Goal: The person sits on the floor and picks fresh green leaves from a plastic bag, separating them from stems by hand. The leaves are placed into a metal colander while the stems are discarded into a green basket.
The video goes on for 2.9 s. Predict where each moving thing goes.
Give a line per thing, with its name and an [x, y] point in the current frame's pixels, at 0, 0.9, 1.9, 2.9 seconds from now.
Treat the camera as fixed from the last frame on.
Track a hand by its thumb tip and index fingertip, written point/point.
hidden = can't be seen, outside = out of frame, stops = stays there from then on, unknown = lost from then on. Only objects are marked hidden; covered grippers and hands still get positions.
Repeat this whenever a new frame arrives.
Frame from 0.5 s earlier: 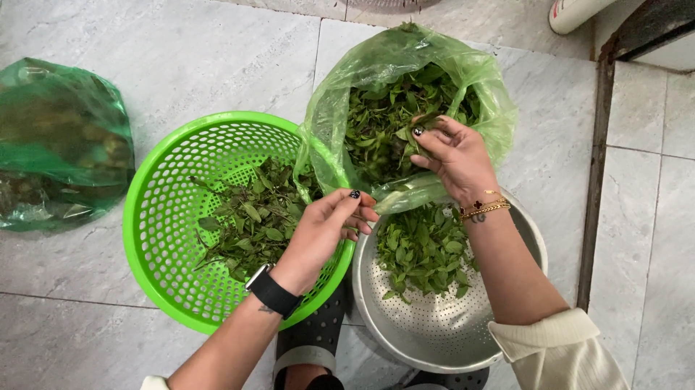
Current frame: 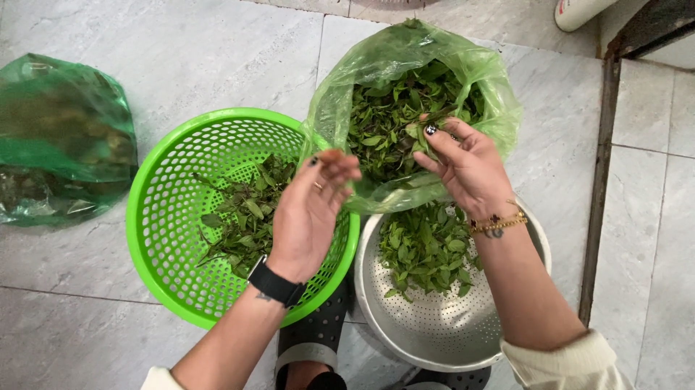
small bunch of leafy herb stems: [437, 122] [290, 224] hidden hidden
left hand: [315, 163]/[337, 152] [234, 182]/[278, 164] [233, 206]/[247, 191] [274, 216]/[288, 206]
right hand: [430, 132]/[431, 120] [301, 246]/[284, 192] [385, 170]/[399, 139] [409, 153]/[412, 143]

